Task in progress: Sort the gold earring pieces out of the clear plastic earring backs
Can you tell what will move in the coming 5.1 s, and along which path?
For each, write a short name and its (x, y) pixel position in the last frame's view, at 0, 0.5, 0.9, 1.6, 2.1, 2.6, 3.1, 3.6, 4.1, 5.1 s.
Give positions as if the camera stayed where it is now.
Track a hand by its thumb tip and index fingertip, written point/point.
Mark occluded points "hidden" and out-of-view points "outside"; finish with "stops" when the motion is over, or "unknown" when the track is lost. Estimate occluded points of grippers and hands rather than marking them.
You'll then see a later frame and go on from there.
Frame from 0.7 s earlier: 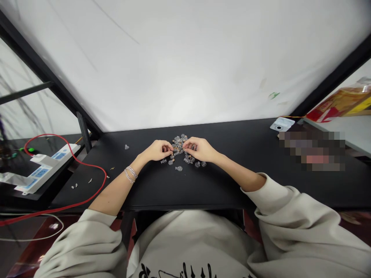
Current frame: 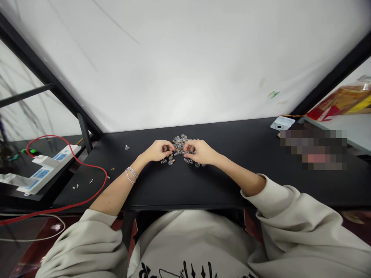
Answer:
clear plastic earring back: (185, 154) (181, 152) (180, 153) (179, 154) (179, 153) (178, 153) (179, 153) (185, 145) hidden hidden
left hand: (172, 152)/(174, 151) (180, 150)/(178, 150) (180, 152)/(177, 151) (179, 155)/(179, 155) (181, 152)/(181, 157) (181, 154)/(178, 160) (181, 155)/(178, 161) (176, 154)/(173, 154) (180, 153)/(179, 153) (177, 150)/(178, 151)
right hand: (185, 155)/(186, 152) (181, 154)/(183, 151) (181, 154)/(183, 152) (180, 157)/(182, 154) (179, 156)/(181, 153) (180, 155)/(181, 154) (179, 156)/(180, 155) (188, 145)/(186, 145) (180, 155)/(180, 154) (183, 151)/(181, 150)

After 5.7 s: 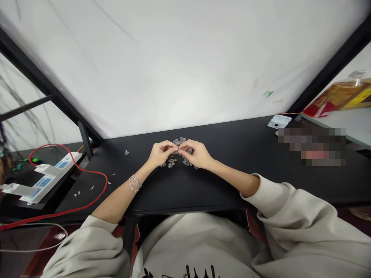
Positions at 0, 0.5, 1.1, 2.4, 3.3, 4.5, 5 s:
clear plastic earring back: hidden hidden hidden hidden (184, 162) (180, 153) (180, 152)
small gold earring piece: hidden hidden hidden (171, 156) (176, 150) stops
left hand: (177, 149)/(176, 149) (179, 150)/(177, 150) (176, 146)/(186, 151) (170, 158)/(171, 157) (173, 153)/(177, 151) (179, 152)/(176, 150) (178, 151)/(177, 152)
right hand: (179, 151)/(179, 151) (179, 152)/(178, 151) (180, 151)/(177, 149) (184, 149)/(185, 150) (184, 166)/(184, 163) (181, 153)/(180, 151) (181, 153)/(180, 151)

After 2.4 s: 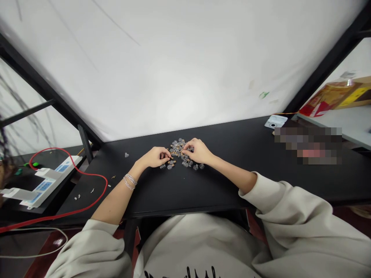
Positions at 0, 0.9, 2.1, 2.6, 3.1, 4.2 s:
clear plastic earring back: hidden (183, 163) (179, 154) stops
small gold earring piece: (170, 158) (175, 152) (177, 152) (177, 152) (177, 154) hidden
left hand: (169, 159)/(170, 159) (172, 154)/(176, 153) (178, 154)/(176, 152) (177, 153)/(176, 153) (178, 155)/(176, 154) (183, 162)/(180, 151)
right hand: (183, 151)/(184, 151) (183, 167)/(184, 164) (180, 154)/(179, 152) (180, 154)/(179, 152) (180, 154)/(178, 151) (178, 156)/(177, 148)

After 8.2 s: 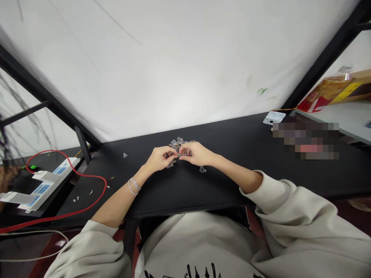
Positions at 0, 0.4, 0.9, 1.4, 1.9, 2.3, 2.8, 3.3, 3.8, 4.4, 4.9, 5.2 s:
clear plastic earring back: (202, 170) (202, 170) (202, 170) (202, 170) (202, 170) (202, 170) (199, 170) (190, 167) (185, 160) (183, 158) stops
left hand: (176, 156)/(177, 155) (177, 155)/(179, 155) (176, 154)/(179, 150) (184, 161)/(176, 155) (181, 162)/(173, 160) (182, 163)/(173, 161) (177, 158)/(170, 158) (178, 158)/(175, 153) (166, 166)/(162, 160) (164, 161)/(164, 160) (166, 158)/(167, 158) (169, 159)/(169, 159)
right hand: (181, 158)/(181, 156) (181, 157)/(180, 154) (177, 155)/(176, 148) (176, 160)/(174, 150) (176, 164)/(172, 155) (176, 165)/(172, 155) (199, 173)/(202, 168) (192, 170)/(194, 168) (187, 163)/(189, 160) (184, 161)/(186, 157) (186, 158)/(181, 155) (184, 161)/(182, 157)

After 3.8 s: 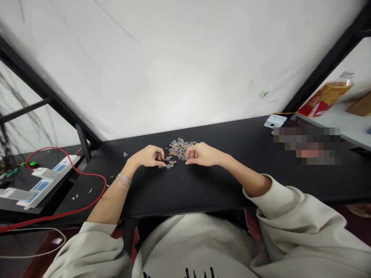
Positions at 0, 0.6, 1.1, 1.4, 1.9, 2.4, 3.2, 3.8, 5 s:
clear plastic earring back: (187, 161) (185, 159) (182, 157) (183, 159) (180, 158) (180, 158) (179, 156) stops
small gold earring piece: hidden (165, 160) (168, 156) (171, 158) (177, 157) (178, 157) (177, 156) (177, 155) hidden
left hand: (166, 166)/(162, 160) (164, 162)/(164, 161) (167, 158)/(167, 159) (170, 159)/(169, 160) (176, 160)/(177, 159) (177, 157)/(177, 157) (177, 155)/(176, 156) (175, 153)/(177, 155) (178, 158)/(174, 157)
right hand: (187, 164)/(190, 161) (185, 162)/(187, 158) (186, 159)/(182, 156) (185, 162)/(182, 158) (181, 161)/(182, 157) (180, 161)/(183, 158) (179, 159)/(184, 157) (178, 157)/(184, 155) (176, 161)/(179, 159)

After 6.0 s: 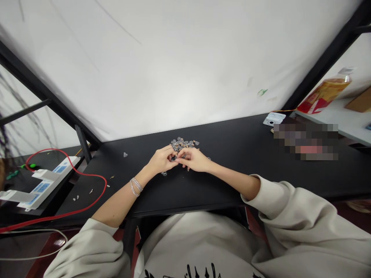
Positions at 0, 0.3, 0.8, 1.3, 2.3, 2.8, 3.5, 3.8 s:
clear plastic earring back: (176, 158) (179, 152) (191, 147) hidden hidden hidden hidden hidden
clear plastic earring back: hidden hidden (207, 159) (206, 160) (180, 154) stops
small gold earring piece: hidden hidden (166, 152) (168, 149) (178, 152) stops
left hand: (178, 159)/(175, 158) (179, 156)/(179, 148) (165, 154)/(167, 152) (166, 150)/(168, 152) (180, 154)/(178, 152) (179, 154)/(179, 152) (183, 158)/(180, 150) (182, 159)/(181, 151)
right hand: (175, 160)/(178, 159) (177, 155)/(179, 155) (190, 149)/(192, 149) (209, 164)/(209, 159) (179, 158)/(178, 158) (178, 157)/(178, 157) stops

